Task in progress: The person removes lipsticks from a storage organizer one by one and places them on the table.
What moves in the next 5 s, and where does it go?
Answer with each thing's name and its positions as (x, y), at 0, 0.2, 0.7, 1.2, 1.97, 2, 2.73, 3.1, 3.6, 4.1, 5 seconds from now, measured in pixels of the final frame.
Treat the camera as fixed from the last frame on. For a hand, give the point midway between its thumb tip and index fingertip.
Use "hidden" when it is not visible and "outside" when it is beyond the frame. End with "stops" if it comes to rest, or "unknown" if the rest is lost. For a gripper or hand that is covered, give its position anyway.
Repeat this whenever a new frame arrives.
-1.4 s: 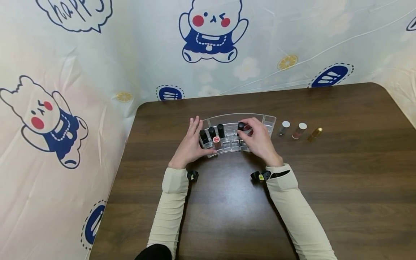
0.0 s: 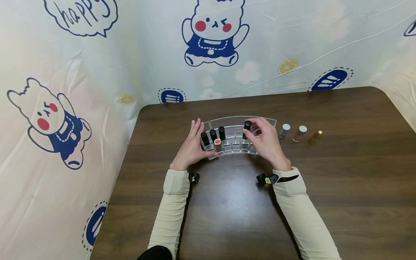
black lipstick with a band: (246, 130) (250, 130) (261, 130) (279, 128) (304, 129) (305, 129) (319, 127) (330, 127) (335, 128) (341, 129) (342, 133)
right hand: (239, 128) (242, 128) (254, 128) (272, 125) (299, 124) (299, 124) (317, 123) (328, 121) (333, 121) (339, 123) (338, 128)

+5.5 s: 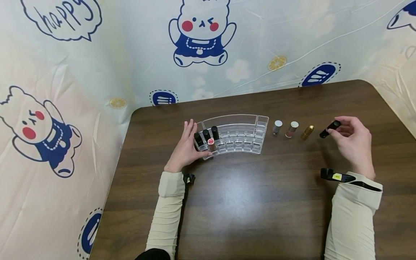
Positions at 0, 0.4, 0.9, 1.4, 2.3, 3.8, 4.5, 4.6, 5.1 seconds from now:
black lipstick with a band: (330, 129) (329, 130) (327, 132) (327, 133) (326, 134) (325, 134) (322, 136) stops
right hand: (327, 124) (326, 126) (325, 127) (325, 128) (323, 129) (322, 129) (329, 120) (328, 120) (314, 117)

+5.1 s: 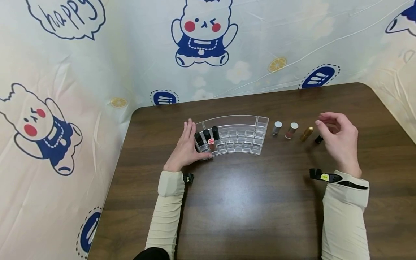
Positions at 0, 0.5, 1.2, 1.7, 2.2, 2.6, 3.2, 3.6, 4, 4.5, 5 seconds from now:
right hand: (314, 118) (279, 122) (231, 130) (215, 134) (210, 132) stops

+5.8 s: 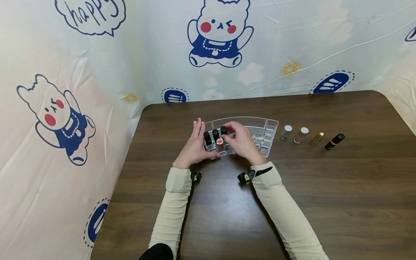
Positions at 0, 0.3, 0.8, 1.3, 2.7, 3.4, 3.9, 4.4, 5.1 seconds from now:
black lipstick: (224, 132) (224, 132) (224, 131) (225, 130) (233, 134) (241, 135) (248, 135) (257, 136) (268, 136)
right hand: (217, 132) (217, 131) (217, 130) (218, 129) (226, 132) (234, 133) (242, 133) (251, 133) (264, 133)

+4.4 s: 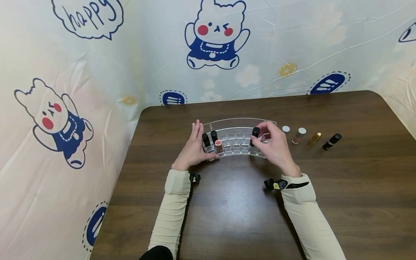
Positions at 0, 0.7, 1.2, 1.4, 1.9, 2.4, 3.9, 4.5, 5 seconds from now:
black lipstick: (255, 136) (266, 137) (275, 137) (278, 138) (285, 138) (286, 139) (284, 143) (282, 145) (282, 146)
right hand: (249, 134) (261, 134) (270, 135) (273, 136) (280, 136) (282, 137) (280, 142) stops

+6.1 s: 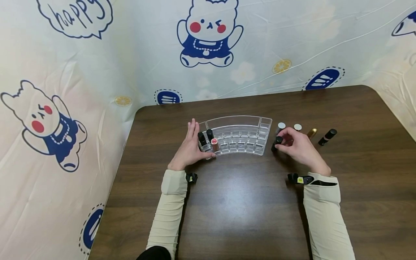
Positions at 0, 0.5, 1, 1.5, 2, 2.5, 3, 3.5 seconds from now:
right hand: (273, 142) (273, 142) (273, 141) (273, 140) (276, 137) (269, 134) (244, 140) (220, 145)

